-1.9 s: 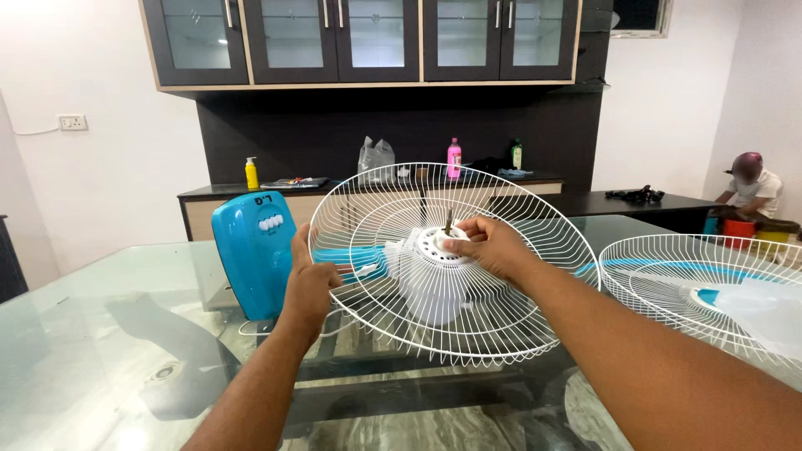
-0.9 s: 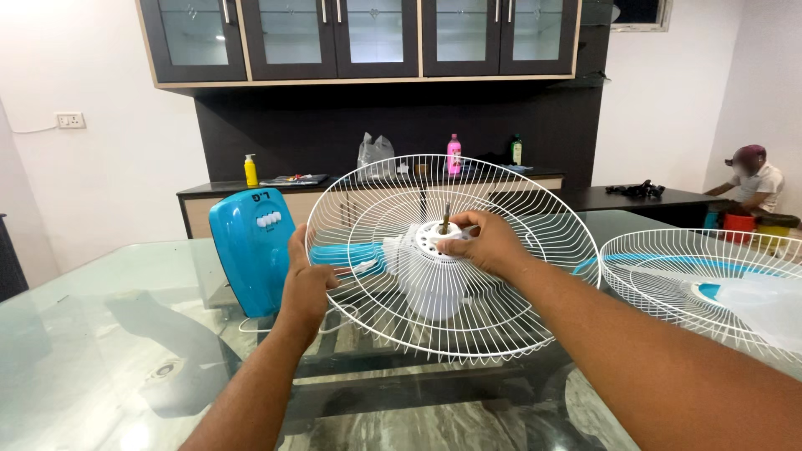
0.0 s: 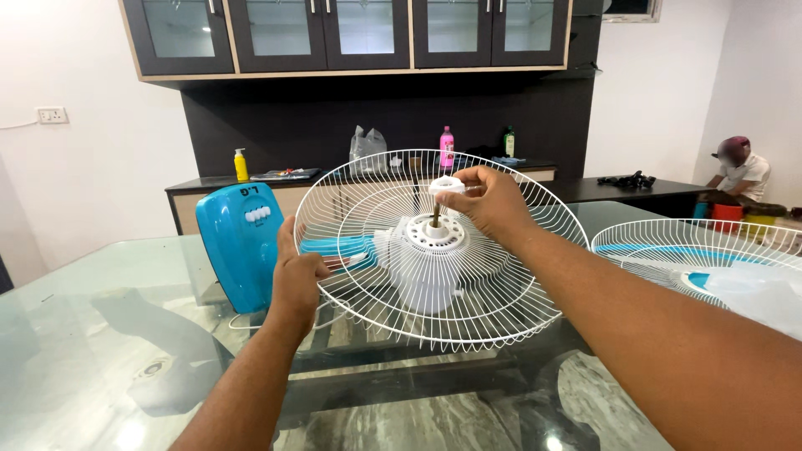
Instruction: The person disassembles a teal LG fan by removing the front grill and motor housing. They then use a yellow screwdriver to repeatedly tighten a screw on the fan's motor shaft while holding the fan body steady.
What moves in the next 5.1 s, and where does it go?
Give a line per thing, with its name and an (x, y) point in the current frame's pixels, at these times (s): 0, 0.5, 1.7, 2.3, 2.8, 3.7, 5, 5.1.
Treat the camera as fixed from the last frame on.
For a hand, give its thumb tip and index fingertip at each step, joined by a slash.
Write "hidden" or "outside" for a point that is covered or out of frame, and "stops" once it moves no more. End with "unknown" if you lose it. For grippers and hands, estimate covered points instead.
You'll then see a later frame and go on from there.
white plastic lock nut: (447, 187) (513, 150) (721, 322) (712, 340) (738, 362) stops
right hand: (439, 198)/(453, 182) (503, 160)/(518, 150) (727, 315)/(731, 344) (727, 359)/(748, 385) (627, 266)/(634, 274) (628, 271)/(563, 276) (620, 263)/(555, 281) (617, 263)/(560, 280)

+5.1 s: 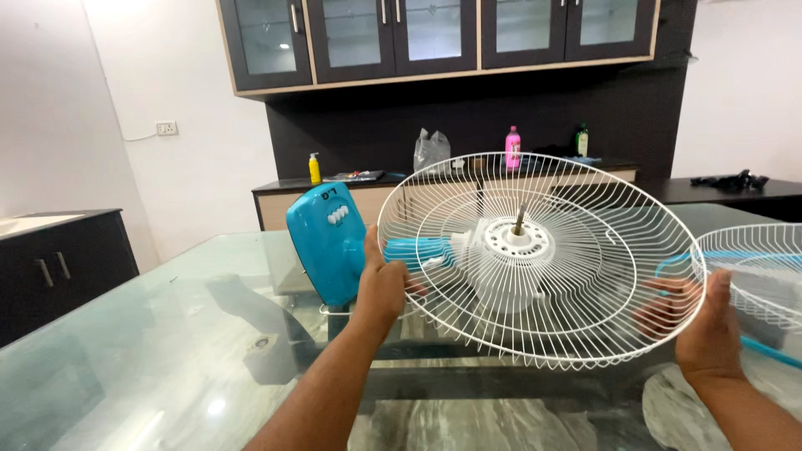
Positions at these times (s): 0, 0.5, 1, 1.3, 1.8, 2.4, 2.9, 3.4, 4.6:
white wire fan grille with open hub: (531, 253) (535, 241) (550, 226) (543, 217) (390, 154) (126, 272) (130, 325) (155, 343) (180, 344)
left hand: (399, 271)/(378, 224) (397, 266)/(375, 219) (391, 253)/(368, 210) (385, 245)/(364, 209) (247, 250)/(208, 215) (34, 363)/outside (45, 384)/outside (61, 400)/outside (2, 441)/outside
right hand: (731, 275)/(656, 292) (750, 257)/(663, 266) (604, 270)/(579, 251) (513, 310)/(522, 259) (518, 303)/(532, 254) (531, 295)/(528, 257) stops

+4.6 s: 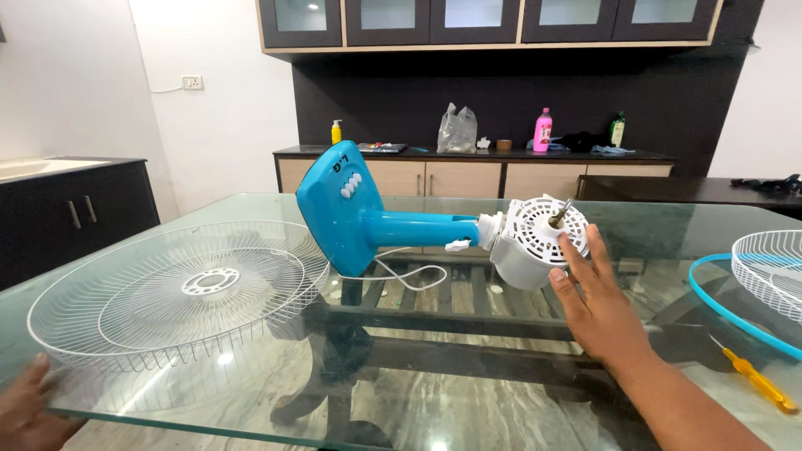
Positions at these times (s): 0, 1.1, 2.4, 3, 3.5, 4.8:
white wire fan grille with open hub: (200, 286) (200, 286) (200, 286) (196, 281) (191, 277) (431, 142)
teal fan body with white motor: (429, 229) (441, 241) (403, 253) (386, 256) stops
left hand: (26, 373)/(64, 405) (70, 362)/(47, 397) (145, 335)/(92, 332) (151, 322)/(130, 325) (87, 320)/outside (280, 142)/(266, 136)
right hand: (556, 275)/(562, 238) (575, 297)/(578, 253) (543, 269)/(561, 245) (519, 272)/(544, 242) (520, 275)/(539, 248) (692, 134)/(624, 166)

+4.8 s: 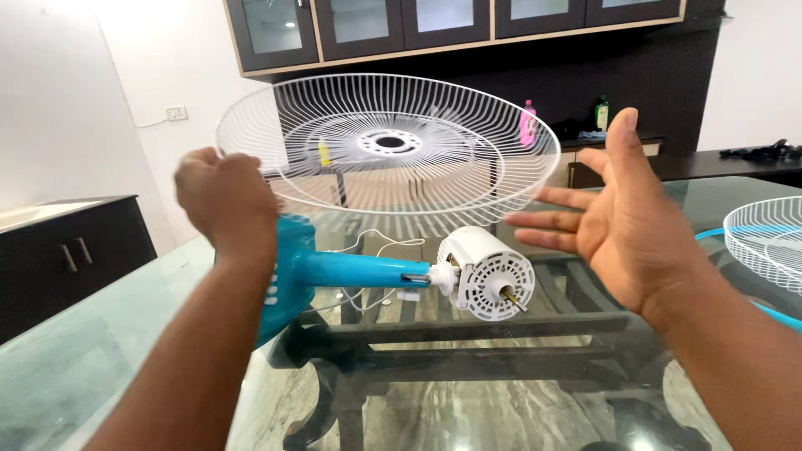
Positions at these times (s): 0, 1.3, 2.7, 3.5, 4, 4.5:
white wire fan grille with open hub: (388, 148) (616, 206) (589, 235) stops
teal fan body with white motor: (366, 271) (305, 278) (284, 283) (286, 288) (282, 289) (280, 291)
left hand: (242, 164)/(229, 159) (342, 294)/(313, 266) (329, 297)/(299, 272) (335, 298)/(302, 276) (367, 317)/(357, 260) (420, 293)/(370, 259)
right hand: (634, 113)/(585, 151) (669, 222)/(683, 246) (631, 263)/(653, 276) (445, 279)/(461, 262) (440, 290)/(463, 268) (428, 315)/(453, 269)

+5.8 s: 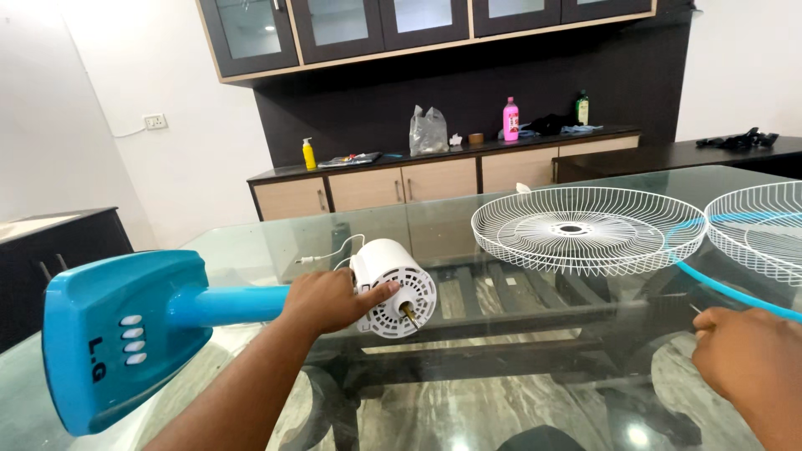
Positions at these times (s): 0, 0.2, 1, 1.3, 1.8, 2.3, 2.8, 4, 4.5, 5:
yellow screwdriver: (702, 314) (676, 328) (422, 300) (418, 310) (424, 317) stops
right hand: (709, 334)/(705, 322) (683, 340)/(669, 316) (434, 302)/(433, 281) (432, 299)/(431, 290) (433, 303)/(432, 306) (431, 302)/(434, 305) (429, 303)/(429, 299) (424, 298)/(436, 312) (422, 301)/(434, 283) (427, 311)/(427, 300)

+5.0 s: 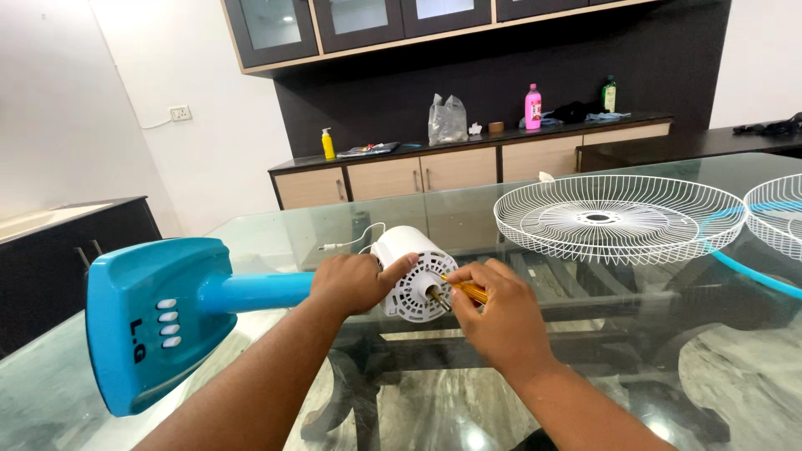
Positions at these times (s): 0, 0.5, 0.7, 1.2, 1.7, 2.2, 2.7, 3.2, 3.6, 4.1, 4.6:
yellow screwdriver: (467, 289) (466, 288) (465, 288) (467, 289) (468, 289) (467, 289) (467, 287) (466, 289) (466, 288) (460, 300) (468, 273)
right hand: (454, 294)/(453, 284) (455, 283)/(462, 280) (450, 288)/(460, 277) (454, 296)/(453, 284) (455, 280)/(460, 281) (454, 281)/(459, 283) (457, 293)/(459, 278) (455, 287)/(460, 280) (457, 294)/(457, 280) (454, 285)/(455, 277) (441, 282)/(469, 301)

